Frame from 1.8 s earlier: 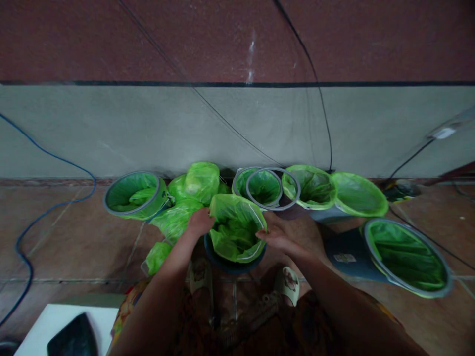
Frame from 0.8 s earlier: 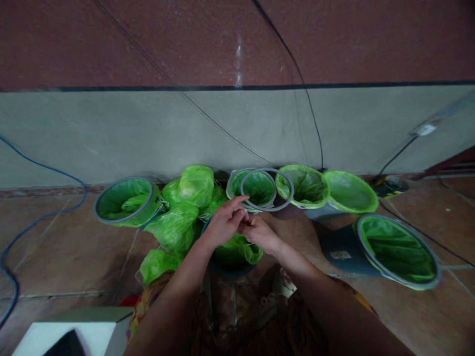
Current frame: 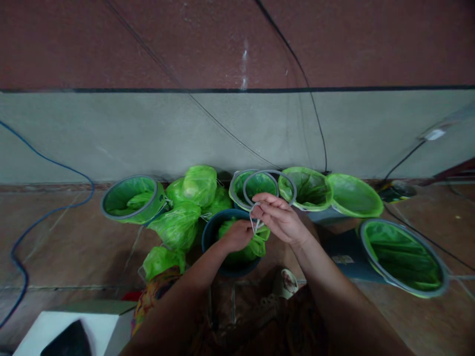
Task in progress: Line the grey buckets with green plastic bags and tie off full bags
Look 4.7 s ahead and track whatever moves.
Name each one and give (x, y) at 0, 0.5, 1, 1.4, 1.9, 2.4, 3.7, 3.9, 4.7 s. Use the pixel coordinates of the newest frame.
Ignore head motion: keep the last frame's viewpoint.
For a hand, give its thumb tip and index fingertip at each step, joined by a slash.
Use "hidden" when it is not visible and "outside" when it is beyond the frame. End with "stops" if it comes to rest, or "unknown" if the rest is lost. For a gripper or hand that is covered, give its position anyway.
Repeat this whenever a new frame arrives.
filled green drawstring bag: (243, 243) (238, 246) (237, 247) (237, 247) (238, 243) (235, 242) (234, 245) (235, 246) (238, 249)
left hand: (252, 229)/(258, 235) (247, 221)/(248, 232) (240, 227)/(246, 228) (246, 223)/(252, 221) (234, 220)/(240, 224) unknown
right hand: (262, 205)/(255, 201) (249, 218)/(250, 216) unknown

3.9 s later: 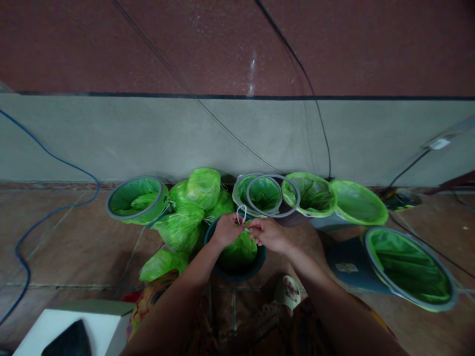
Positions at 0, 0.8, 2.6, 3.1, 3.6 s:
right hand: (249, 231)/(248, 232) (251, 230)/(250, 236) (258, 231)/(256, 237) (246, 245)/(240, 225) (252, 217)/(248, 224)

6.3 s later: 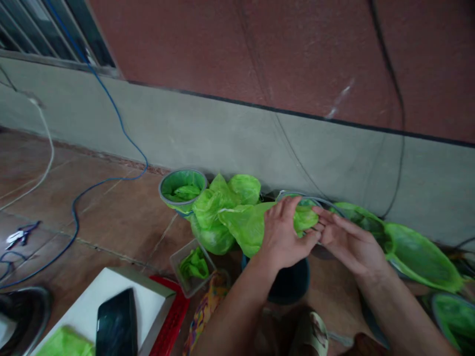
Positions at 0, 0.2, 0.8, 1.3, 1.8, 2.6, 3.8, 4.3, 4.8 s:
empty green plastic bag: (254, 223) (329, 247) (333, 238) (338, 236) (347, 235) (348, 258) (361, 282) (355, 285) (369, 278)
left hand: (320, 233)/(307, 200) (322, 246)/(322, 243) (325, 230)/(319, 226) (330, 228)/(319, 218) (316, 219)/(305, 209) (297, 206)/(287, 200) (360, 257)/(362, 257) (357, 247)/(344, 252) (321, 257)/(318, 260)
right hand: (332, 212)/(315, 209) (405, 223)/(379, 205) (348, 260)/(371, 239) (383, 249)/(373, 247) (466, 269)/(463, 274) unknown

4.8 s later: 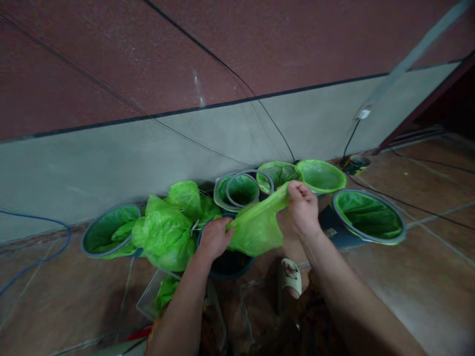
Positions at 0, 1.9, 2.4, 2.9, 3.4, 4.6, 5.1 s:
empty green plastic bag: (258, 226) (271, 222) (272, 210) (268, 208) (258, 208) (289, 234) (286, 227)
left hand: (233, 229)/(232, 233) (227, 240)/(229, 239) (203, 210)/(209, 207) (203, 209)/(200, 194) (226, 214)/(227, 211) (239, 242)/(243, 244) (217, 216)/(222, 212)

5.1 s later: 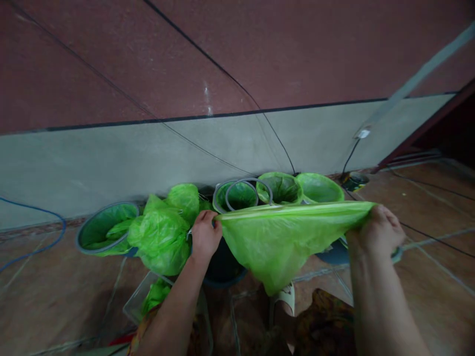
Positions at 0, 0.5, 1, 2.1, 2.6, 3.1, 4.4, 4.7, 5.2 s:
empty green plastic bag: (282, 238) (281, 236) (294, 229) (241, 232) (213, 252) (207, 246) (239, 232) (240, 226) (241, 234)
left hand: (216, 222)/(220, 218) (225, 225)/(227, 226) (238, 245)/(232, 251) (200, 214)/(212, 218) (194, 225)/(192, 216) (179, 222)/(177, 214) (185, 224)/(184, 209) (177, 218)/(177, 215) (175, 209)/(175, 210)

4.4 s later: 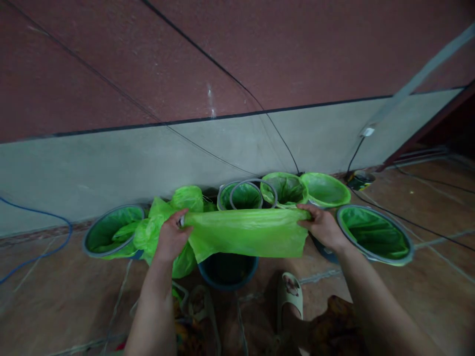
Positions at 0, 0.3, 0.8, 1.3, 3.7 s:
empty green plastic bag: (246, 233) (247, 228) (248, 236) (258, 238) (215, 246)
left hand: (192, 226)/(190, 211) (184, 220)/(184, 218) (182, 211)/(182, 212) (209, 236)/(212, 227) (168, 238)/(172, 233)
right hand: (297, 222)/(295, 207) (304, 214)/(302, 212) (310, 204)/(311, 202) (308, 205)/(303, 203) (261, 255)/(255, 254)

